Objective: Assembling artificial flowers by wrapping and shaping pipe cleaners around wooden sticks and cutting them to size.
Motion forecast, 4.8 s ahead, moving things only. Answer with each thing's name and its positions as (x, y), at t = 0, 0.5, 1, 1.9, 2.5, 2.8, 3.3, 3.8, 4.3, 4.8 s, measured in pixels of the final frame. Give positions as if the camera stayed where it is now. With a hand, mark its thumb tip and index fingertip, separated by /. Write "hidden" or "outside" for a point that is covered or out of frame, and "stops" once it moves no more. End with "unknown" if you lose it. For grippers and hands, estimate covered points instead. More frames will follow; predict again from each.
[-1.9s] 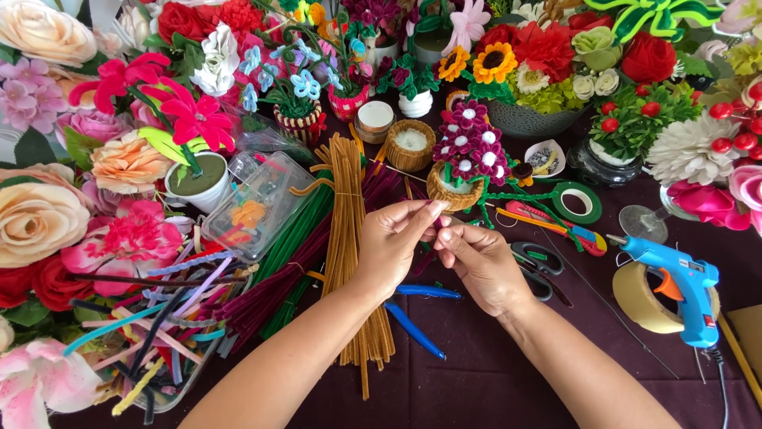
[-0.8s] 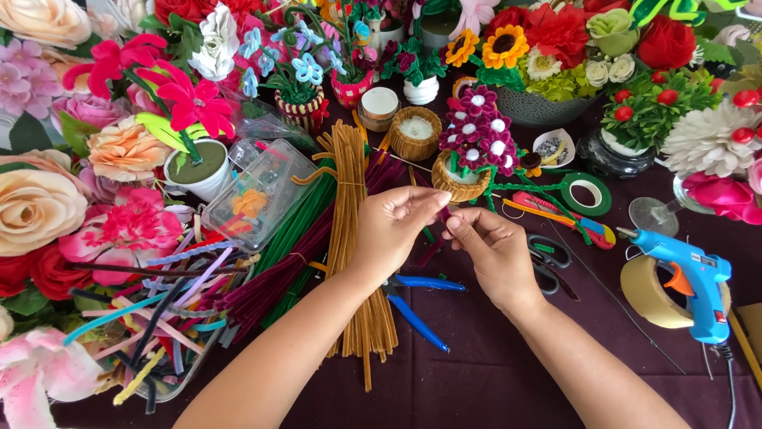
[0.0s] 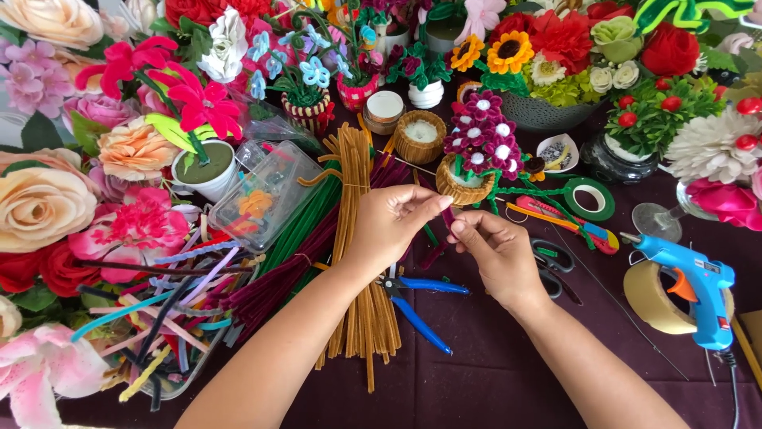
twisted green pipe cleaner: (571, 219) (571, 219) (571, 219) (573, 193) (574, 178) (635, 118) (450, 219) (431, 205) (414, 214) (414, 211)
short magenta pipe cleaner piece: (449, 219) hidden hidden (432, 245) stops
left hand: (445, 197)/(448, 201) (397, 156)/(411, 151) (373, 249)/(363, 216) (378, 286)/(356, 229) (377, 287)/(356, 229) (376, 287)/(356, 230) (417, 252)/(410, 228) (409, 203)/(403, 199) (406, 208)/(404, 206) (424, 216)/(425, 218)
right hand: (452, 224)/(449, 228) (451, 229)/(447, 229) (411, 285)/(400, 280) (553, 222)/(548, 206) (578, 196)/(577, 198) (640, 161)/(635, 146) (434, 253)/(431, 249) (437, 240)/(428, 249) (432, 242)/(417, 256) (432, 240)/(418, 261)

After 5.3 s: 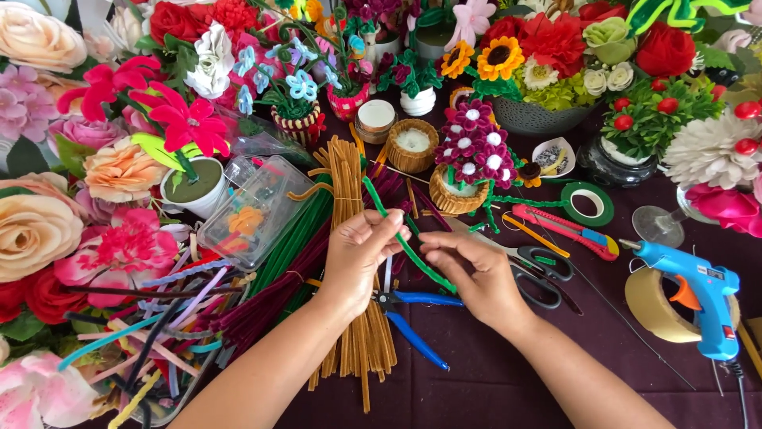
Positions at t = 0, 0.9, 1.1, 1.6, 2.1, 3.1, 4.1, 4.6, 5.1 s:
twisted green pipe cleaner: (405, 242) (390, 234) (411, 230) (467, 220) (527, 209) stops
long green pipe cleaner: hidden hidden hidden hidden hidden (305, 74) (398, 233) (374, 198) (379, 192)
left hand: (399, 220)/(401, 216) (378, 211)/(378, 206) (367, 201)/(363, 180) (422, 272)/(391, 210) (399, 273)/(374, 248) (412, 277)/(383, 227) (400, 208)/(406, 190) (384, 211)/(389, 186) (393, 210)/(408, 193)
right hand: (427, 255)/(418, 237) (414, 267)/(402, 272) (473, 237)/(462, 233) (464, 205)/(458, 187) (293, 236)/(309, 228) (312, 50)/(327, 63) (406, 293)/(397, 288) (405, 280)/(402, 280) (422, 254)/(421, 252)

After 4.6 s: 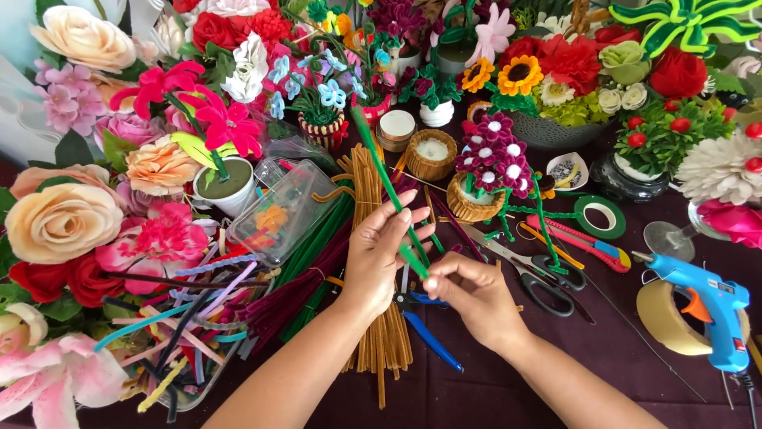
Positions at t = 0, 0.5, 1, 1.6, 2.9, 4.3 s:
long green pipe cleaner: (399, 203) (403, 197) (416, 195) (397, 191) (391, 190) (374, 197)
left hand: (409, 215)/(413, 192) (417, 214)/(431, 200) (432, 228)/(440, 213) (422, 221)/(424, 205) (417, 218)/(418, 204) (437, 240)/(440, 224)
right hand: (425, 283)/(422, 282) (441, 259)/(440, 256) (444, 256)/(443, 258) (439, 259)/(433, 272) (443, 260)/(436, 254) (446, 259)/(446, 253)

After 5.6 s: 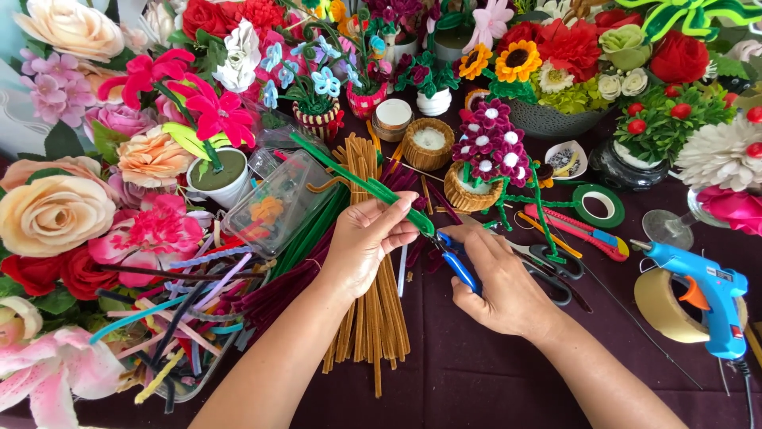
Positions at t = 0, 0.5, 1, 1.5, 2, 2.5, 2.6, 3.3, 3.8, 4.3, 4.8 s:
blue-handled cutting pliers: (456, 259) (455, 271) (405, 317) stops
long green pipe cleaner: (361, 182) (363, 178) (319, 156) (391, 171) (355, 201) (364, 189) stops
short green pipe cleaner piece: hidden hidden (379, 189) (428, 222) (432, 213) (421, 219) (421, 222) (430, 224) (442, 225) (523, 204) (482, 211)
left hand: (409, 204)/(414, 195) (417, 213)/(423, 201) (388, 200)/(393, 179) (431, 230)/(437, 209) (381, 196)/(365, 190) (417, 209)/(421, 210) (419, 211)/(421, 212) (417, 208)/(422, 205) (401, 205)/(412, 199) (449, 250)/(447, 236) (449, 234)/(442, 225)
right hand: (453, 280)/(440, 236) (449, 279)/(444, 251) (390, 355)/(410, 291) (445, 252)/(440, 253) (456, 242)/(459, 234) (446, 245)/(446, 250) (451, 244)/(449, 255) (460, 238)/(452, 248) (458, 243)/(460, 206) (520, 213)/(504, 208) (485, 220)/(480, 221)

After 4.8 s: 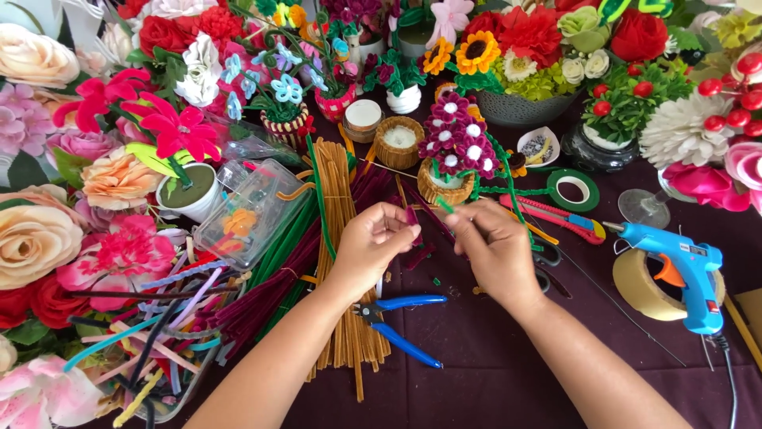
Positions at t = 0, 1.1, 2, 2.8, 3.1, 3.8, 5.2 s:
short green pipe cleaner piece: (446, 207) (426, 225) (442, 206) (414, 229) (418, 238) (411, 239) (421, 219)
short magenta pipe cleaner piece: (417, 257) (417, 257) (424, 252) (391, 216) (395, 225) (400, 230) (418, 235)
short magenta pipe cleaner piece: (413, 224) (411, 219) (432, 216) (409, 236) (407, 242) (411, 247) (412, 232)
left hand: (418, 232)/(411, 224) (414, 237)/(410, 210) (423, 265)/(424, 254) (395, 217)/(393, 215) (400, 221)/(395, 215) (409, 229)/(400, 225) (398, 255)/(392, 243)
right hand: (450, 216)/(445, 217) (434, 227)/(425, 221) (452, 217)/(446, 221) (429, 234)/(420, 234) (424, 240)/(414, 240) (424, 243)/(414, 239) (437, 231)/(426, 212)

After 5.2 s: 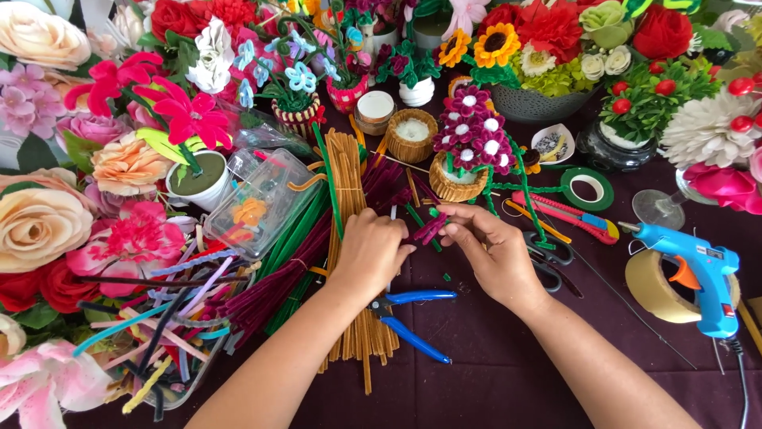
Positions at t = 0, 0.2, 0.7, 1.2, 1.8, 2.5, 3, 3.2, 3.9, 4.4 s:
short green pipe cleaner piece: (435, 214) (429, 220) (431, 217) (419, 227) (415, 234) (424, 223) (429, 231) (433, 235) (446, 246) (441, 249)
short magenta pipe cleaner piece: (431, 231) (427, 235) (431, 234) (421, 243) (416, 246) (421, 250) hidden hidden hidden hidden
short magenta pipe cleaner piece: (425, 228) (421, 233) (425, 232) (415, 242) (408, 246) hidden hidden hidden hidden hidden
short magenta pipe cleaner piece: hidden hidden (398, 213) (403, 220) (418, 228) hidden hidden hidden hidden hidden
left hand: (408, 250)/(402, 238) (404, 249)/(399, 247) (396, 219)/(402, 191) (402, 223)/(405, 199) (412, 232)/(416, 207) (432, 232)/(442, 227) (426, 240)/(432, 250) (432, 242)/(429, 255) (434, 244)/(437, 240) (422, 238)/(429, 241)
right hand: (450, 227)/(440, 208) (446, 233)/(435, 214) (451, 229)/(437, 212) (438, 240)/(426, 224) (432, 244)/(423, 222) (441, 234)/(433, 212) (438, 239)/(423, 223) (433, 240)/(429, 230) (450, 229)/(442, 233) (430, 253)/(418, 225)

